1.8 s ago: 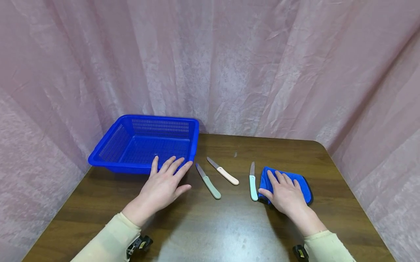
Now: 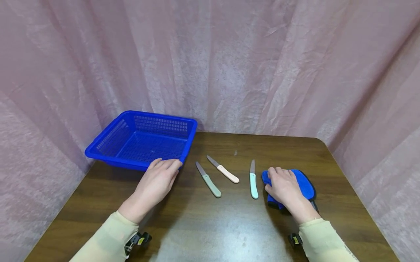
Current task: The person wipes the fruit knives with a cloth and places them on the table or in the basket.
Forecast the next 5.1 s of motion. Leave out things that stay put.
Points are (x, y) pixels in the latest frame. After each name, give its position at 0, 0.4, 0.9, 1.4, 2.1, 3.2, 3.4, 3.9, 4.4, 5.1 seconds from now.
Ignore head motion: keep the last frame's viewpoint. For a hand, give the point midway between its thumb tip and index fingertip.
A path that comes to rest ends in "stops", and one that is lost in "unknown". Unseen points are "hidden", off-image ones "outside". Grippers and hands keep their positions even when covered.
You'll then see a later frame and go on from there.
blue cloth with dark trim: (289, 187) (290, 188) (290, 189) (288, 190) (283, 190) (278, 188) stops
left hand: (177, 169) (182, 168) (183, 167) (186, 165) (206, 181) (218, 190) (217, 192) (212, 195) (206, 197) (199, 190)
right hand: (265, 183) (267, 182) (267, 181) (267, 180) (262, 177) (259, 175) stops

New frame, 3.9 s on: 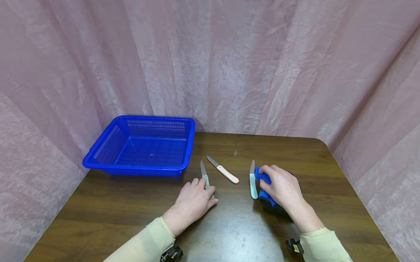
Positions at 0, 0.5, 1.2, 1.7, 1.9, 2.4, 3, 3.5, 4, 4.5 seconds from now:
blue cloth with dark trim: (276, 188) (276, 189) (275, 189) (275, 190) (275, 190) (274, 189) (270, 186) (265, 182) (257, 179) (251, 177)
fruit knife with sage green handle: (206, 180) (206, 180) (204, 179) (203, 179) (202, 179) (202, 180) (201, 174) (209, 171) stops
left hand: (212, 195) (206, 197) (198, 190) (194, 184) (194, 184) (191, 188) (188, 179) (196, 173) stops
right hand: (258, 176) (258, 176) (258, 177) (258, 177) (258, 177) (257, 177) (254, 174) (249, 171) (241, 166) (234, 166)

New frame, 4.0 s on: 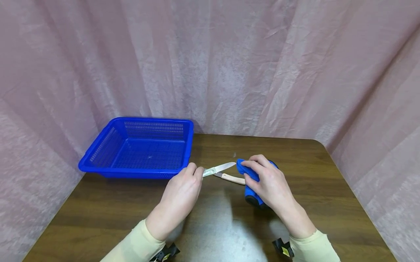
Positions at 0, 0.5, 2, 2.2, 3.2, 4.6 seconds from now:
blue cloth with dark trim: (257, 182) (251, 180) (247, 182) (250, 181) (263, 179) (245, 184)
right hand: (241, 169) (234, 169) (229, 173) (232, 171) (245, 164) (226, 174)

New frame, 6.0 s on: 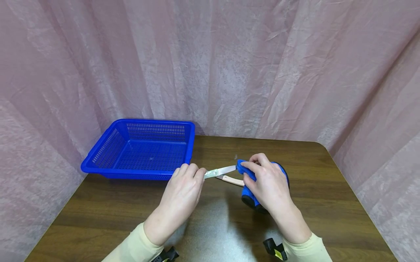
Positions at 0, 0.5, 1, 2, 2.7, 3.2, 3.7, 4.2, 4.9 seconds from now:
blue cloth with dark trim: (260, 183) (262, 183) (246, 185) (252, 186) (259, 185) (266, 184) stops
right hand: (242, 168) (244, 166) (227, 175) (233, 173) (240, 170) (247, 166) stops

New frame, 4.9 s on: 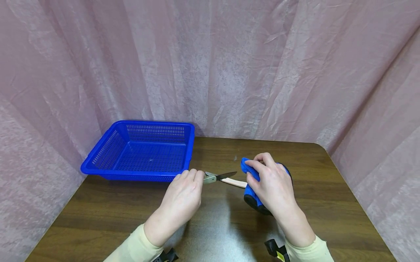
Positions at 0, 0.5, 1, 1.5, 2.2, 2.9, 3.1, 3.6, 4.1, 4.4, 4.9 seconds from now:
blue cloth with dark trim: (264, 186) (263, 186) (263, 186) (260, 186) (249, 187) (247, 189) (248, 188) (253, 186) (258, 186) (263, 186) (259, 186)
left hand: (196, 181) (199, 180) (203, 181) (205, 180) stops
right hand: (245, 167) (244, 167) (244, 167) (241, 169) (228, 178) (227, 179) (229, 178) (234, 174) (238, 171) (244, 168) (240, 170)

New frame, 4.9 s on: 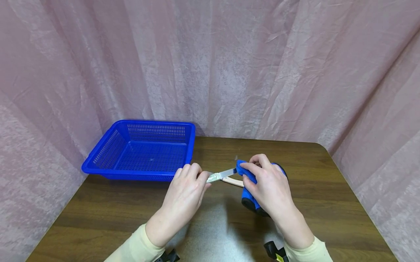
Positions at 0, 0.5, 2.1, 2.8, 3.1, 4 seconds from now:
blue cloth with dark trim: (259, 186) (248, 189) (254, 187) (259, 186) (261, 186) (251, 187)
right hand: (240, 170) (229, 178) (235, 173) (241, 170) (242, 169) (232, 175)

